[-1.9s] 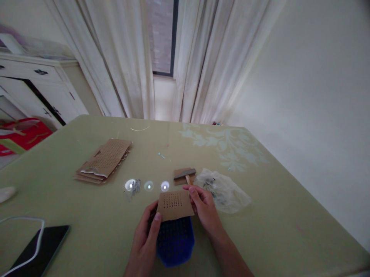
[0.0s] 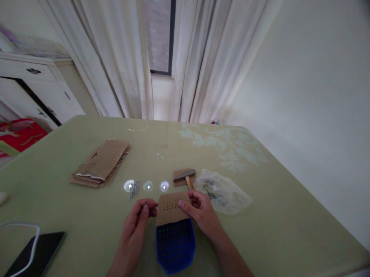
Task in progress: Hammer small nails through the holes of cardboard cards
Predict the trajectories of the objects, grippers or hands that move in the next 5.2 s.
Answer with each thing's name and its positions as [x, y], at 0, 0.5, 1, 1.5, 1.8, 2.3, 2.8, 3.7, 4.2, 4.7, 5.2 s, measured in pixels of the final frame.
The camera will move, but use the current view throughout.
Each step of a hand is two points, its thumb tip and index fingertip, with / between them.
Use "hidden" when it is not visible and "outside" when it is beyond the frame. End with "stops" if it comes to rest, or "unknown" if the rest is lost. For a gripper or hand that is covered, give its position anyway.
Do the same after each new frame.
small steel nail: [151, 207] [148, 207] [153, 209] [153, 208] [152, 206] [161, 202] [161, 203] [161, 204] [161, 204] [161, 205] [165, 204]
left hand: [150, 203]/[154, 205] [149, 206]/[150, 204] [152, 207]/[153, 205] [151, 208]/[153, 206] [148, 206]/[149, 205] [159, 202]/[161, 203] [160, 203]/[164, 205] [160, 204]/[164, 206] [160, 204]/[164, 206] [160, 204]/[164, 206] [162, 206]/[167, 207]
right hand: [178, 201]/[181, 202] [178, 205]/[180, 203] [180, 198]/[180, 200] [180, 198]/[179, 200] [179, 199]/[178, 200] [179, 200]/[178, 199] [178, 200]/[177, 199] [178, 199]/[177, 199] [178, 199]/[177, 199] [178, 198]/[176, 200] [191, 196]/[190, 188]

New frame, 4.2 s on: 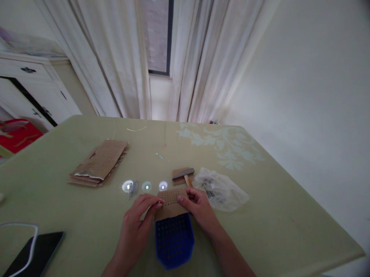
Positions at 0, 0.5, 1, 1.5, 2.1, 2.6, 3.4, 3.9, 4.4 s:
wooden-handled hammer: [188, 183] [188, 183] [190, 186] [200, 188] [186, 204] [183, 215] [181, 215] [178, 218] [199, 179]
left hand: [159, 202]/[164, 204] [159, 202]/[163, 204] [161, 204]/[166, 205] [162, 202]/[168, 202] [162, 203]/[169, 202] [162, 204]/[168, 204] [166, 210]/[164, 193] [166, 211]/[164, 193] [135, 190]/[135, 188]
right hand: [177, 197]/[176, 197] [177, 196]/[175, 198] [190, 194]/[189, 187] [201, 197]/[196, 200] [189, 220]/[184, 220] [188, 227]/[185, 227] [186, 230]/[181, 224] [183, 232]/[179, 228] [199, 178]/[192, 177]

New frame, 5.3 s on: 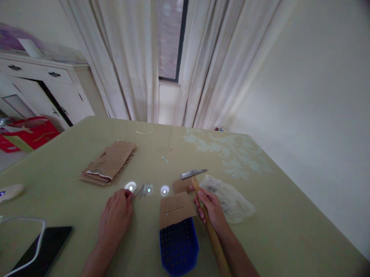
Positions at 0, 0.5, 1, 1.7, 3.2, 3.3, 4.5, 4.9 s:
wooden-handled hammer: [198, 190] [196, 191] [194, 192] [202, 198] [192, 220] [190, 222] [205, 189] [198, 191]
small steel nail: [132, 195] [165, 205] [167, 206] [171, 207] [171, 209] [171, 210] [170, 213] [170, 213]
left hand: [132, 194]/[132, 196] [164, 206]/[166, 208] [164, 207]/[167, 208] [168, 209]/[173, 210] [170, 211]/[176, 210] [172, 213]/[176, 207] [158, 201]/[161, 195] [156, 199]/[159, 202]
right hand: [198, 190]/[191, 192] [189, 202]/[187, 191] [186, 205]/[184, 193] [203, 206]/[206, 225] [193, 238]/[183, 222] [195, 242]/[185, 223] [203, 195]/[200, 205] [194, 196]/[190, 191]

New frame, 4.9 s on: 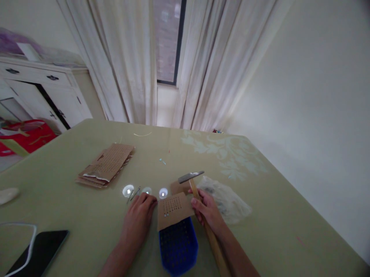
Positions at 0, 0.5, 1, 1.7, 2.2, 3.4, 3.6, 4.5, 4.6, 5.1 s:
wooden-handled hammer: [195, 192] [190, 196] [189, 197] [188, 197] [188, 196] [188, 197] [188, 197] [202, 197] [198, 211] [195, 214]
small steel nail: hidden [147, 196] [157, 200] [168, 209] [169, 209] [168, 209] [168, 210] [171, 209] stops
left hand: [154, 201]/[156, 204] [146, 199]/[150, 200] [154, 201]/[154, 195] [164, 207]/[168, 210] [165, 206]/[169, 210] [164, 207]/[168, 209] [164, 207]/[168, 208] [171, 211]/[173, 212] stops
right hand: [191, 198]/[187, 193] [182, 210]/[180, 197] [181, 211]/[178, 197] [179, 212]/[177, 198] [180, 213]/[177, 199] [179, 212]/[176, 199] [179, 213]/[177, 199] [200, 204]/[201, 219] [200, 222]/[201, 236] [195, 236]/[186, 234]

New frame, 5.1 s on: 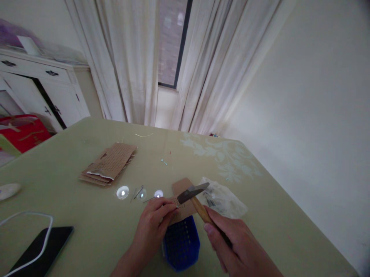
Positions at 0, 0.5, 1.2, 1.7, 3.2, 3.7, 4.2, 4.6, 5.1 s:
wooden-handled hammer: [201, 209] [197, 217] [192, 223] [199, 206] [192, 194] stops
left hand: [175, 207]/[178, 210] [175, 208]/[179, 210] [178, 217]/[179, 204] [179, 216]/[178, 201] [172, 206]/[172, 207] [176, 206]/[174, 207] [176, 206]/[176, 207] stops
right hand: [201, 227]/[192, 227] [200, 233]/[190, 225] [196, 239]/[185, 222] [198, 214]/[198, 226] [186, 207]/[183, 194] stops

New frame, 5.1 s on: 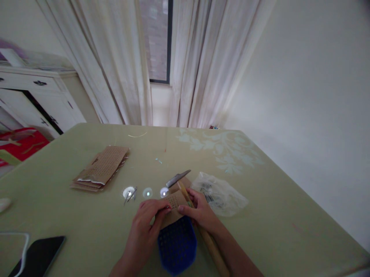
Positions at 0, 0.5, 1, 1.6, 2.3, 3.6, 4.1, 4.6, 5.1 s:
wooden-handled hammer: [185, 193] [195, 207] [194, 206] [192, 207] [190, 216] [191, 219] [193, 205] [191, 186] [188, 189]
small steel nail: hidden [123, 199] [123, 199] [123, 199] [123, 199] [123, 199] [123, 199] [125, 196] [132, 188]
left hand: [167, 207]/[170, 207] [169, 207]/[173, 207] [168, 205]/[173, 204] [167, 205]/[173, 205] [167, 206]/[174, 208] [175, 215]/[175, 200] [176, 216]/[174, 200] [123, 197]/[125, 199] [132, 194]/[134, 192]
right hand: [178, 206]/[176, 193] [196, 218]/[192, 225] [199, 222]/[188, 206] [197, 223]/[185, 206] [193, 233]/[182, 216] [192, 234]/[182, 215] [190, 215]/[186, 218] [191, 188]/[185, 189] [187, 193]/[180, 191]

